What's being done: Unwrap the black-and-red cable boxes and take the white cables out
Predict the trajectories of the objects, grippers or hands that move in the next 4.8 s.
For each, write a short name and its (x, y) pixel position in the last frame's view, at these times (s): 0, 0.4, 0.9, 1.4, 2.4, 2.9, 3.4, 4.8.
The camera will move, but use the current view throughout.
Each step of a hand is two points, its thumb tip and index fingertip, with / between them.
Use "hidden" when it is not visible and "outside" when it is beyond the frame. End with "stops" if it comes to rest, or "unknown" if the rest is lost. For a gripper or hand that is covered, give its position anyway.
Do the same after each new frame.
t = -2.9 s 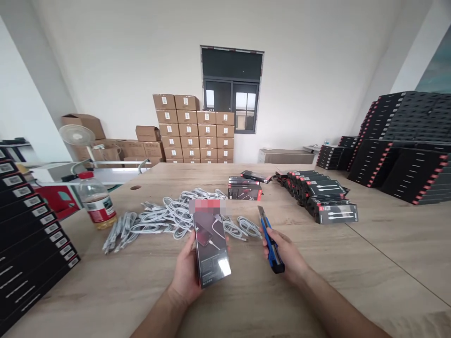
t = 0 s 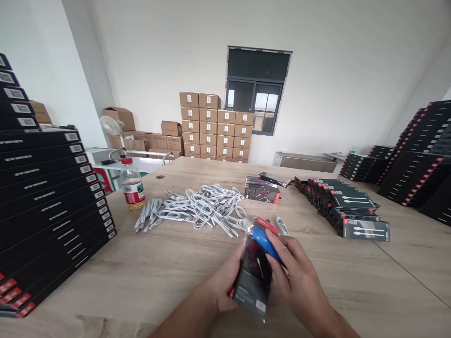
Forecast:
black-and-red cable box: (256, 268) (224, 229) (236, 245) (213, 225) hidden hidden (225, 216) (216, 226)
blue utility knife: (266, 244) (266, 246) (264, 260) (262, 268) (278, 264) (278, 264) (278, 264) (261, 260)
clear plastic wrap: (255, 268) (225, 231) (236, 245) (213, 227) hidden hidden (225, 217) (218, 227)
left hand: (246, 235)/(266, 267) (213, 216)/(231, 222) (228, 223)/(247, 236) (204, 211)/(229, 215) unknown
right hand: (272, 255)/(266, 230) (274, 255)/(263, 237) (269, 269)/(260, 255) (263, 274)/(260, 264) outside unknown

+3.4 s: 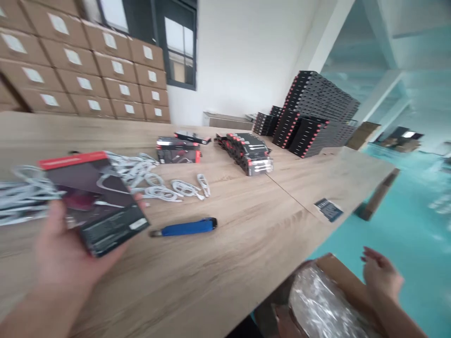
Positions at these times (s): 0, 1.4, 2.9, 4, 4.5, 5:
black-and-red cable box: (95, 202) (69, 222) (91, 225) (121, 228) (147, 220) (107, 207)
blue utility knife: (185, 227) (152, 234) (155, 229) (228, 193) (236, 195) (236, 195)
clear plastic wrap: (95, 204) (75, 222) (96, 223) (128, 229) (158, 248) (160, 223)
left hand: (50, 197)/(111, 191) (104, 223)/(101, 208) (111, 235)/(98, 215) (110, 222)/(121, 209) (139, 220)/(146, 209) (113, 216)/(111, 209)
right hand: (358, 241)/(352, 236) (155, 240)/(164, 239) (158, 239)/(169, 236) (219, 192)/(223, 196) (167, 218)/(182, 231) (181, 207)/(196, 218)

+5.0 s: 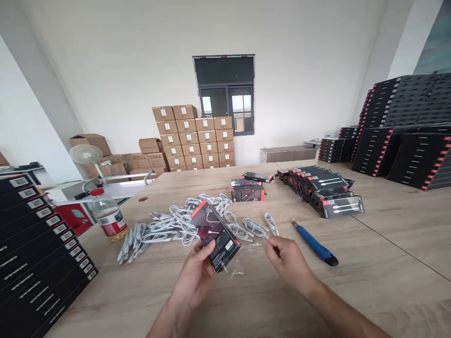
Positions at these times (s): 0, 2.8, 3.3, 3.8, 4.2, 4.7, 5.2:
black-and-red cable box: (216, 235) hidden hidden (239, 254) (225, 246) (202, 252) (214, 261)

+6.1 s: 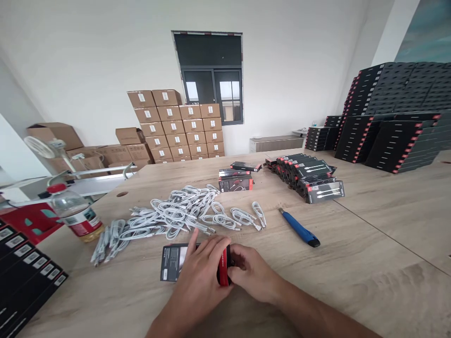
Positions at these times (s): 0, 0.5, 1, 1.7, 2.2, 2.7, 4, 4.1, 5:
black-and-red cable box: (195, 263) (195, 267) (200, 268) (188, 269) (185, 274) (168, 277) (190, 270) (195, 269) (216, 263)
left hand: (224, 270)/(234, 244) (229, 273)/(236, 246) (232, 277)/(240, 246) (221, 268)/(223, 239) (218, 267)/(224, 239) (209, 268)/(214, 234) (223, 276)/(228, 230) (227, 274)/(231, 232) (202, 252)/(202, 235)
right hand: (231, 273)/(221, 267) (232, 273)/(224, 269) (237, 264)/(228, 262) (237, 250)/(225, 254) (223, 254)/(214, 253) unknown

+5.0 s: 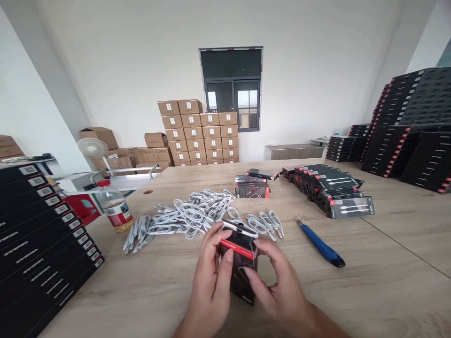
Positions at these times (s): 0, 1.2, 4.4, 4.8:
black-and-red cable box: (238, 264) (253, 273) (341, 202) (341, 202)
black-and-red cable box: hidden hidden (272, 193) (208, 229)
left hand: (225, 251)/(226, 235) (235, 266)/(249, 256) (261, 259)/(239, 220) (226, 234)/(218, 228)
right hand: (252, 270)/(253, 244) (269, 258)/(263, 258) (277, 203)/(279, 200) (278, 216)/(280, 214)

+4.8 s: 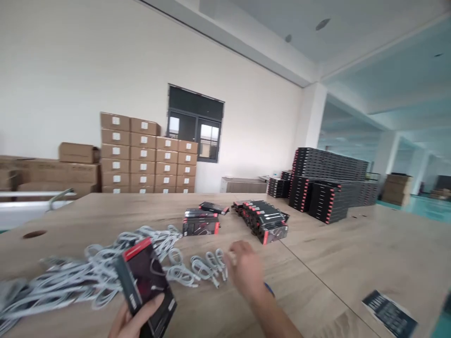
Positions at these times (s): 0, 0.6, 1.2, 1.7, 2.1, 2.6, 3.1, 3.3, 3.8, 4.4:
blue utility knife: (269, 289) (231, 270) (215, 293) (195, 321) (195, 321) (203, 308) (195, 317) (194, 319) (205, 298) (195, 306)
black-and-red cable box: (146, 287) (159, 302) (162, 302) (163, 302) (163, 301) (173, 305) (163, 300) (164, 303) (178, 309) outside
left hand: (169, 290)/(160, 283) (144, 285)/(172, 285) (151, 284)/(174, 290) (152, 284)/(175, 290) (151, 284)/(175, 287) (159, 282)/(187, 285) (150, 284)/(180, 289) (150, 286)/(180, 292) (164, 285)/(190, 301) (194, 298)/(214, 335)
right hand: (230, 258)/(232, 256) (231, 275)/(228, 260) unknown

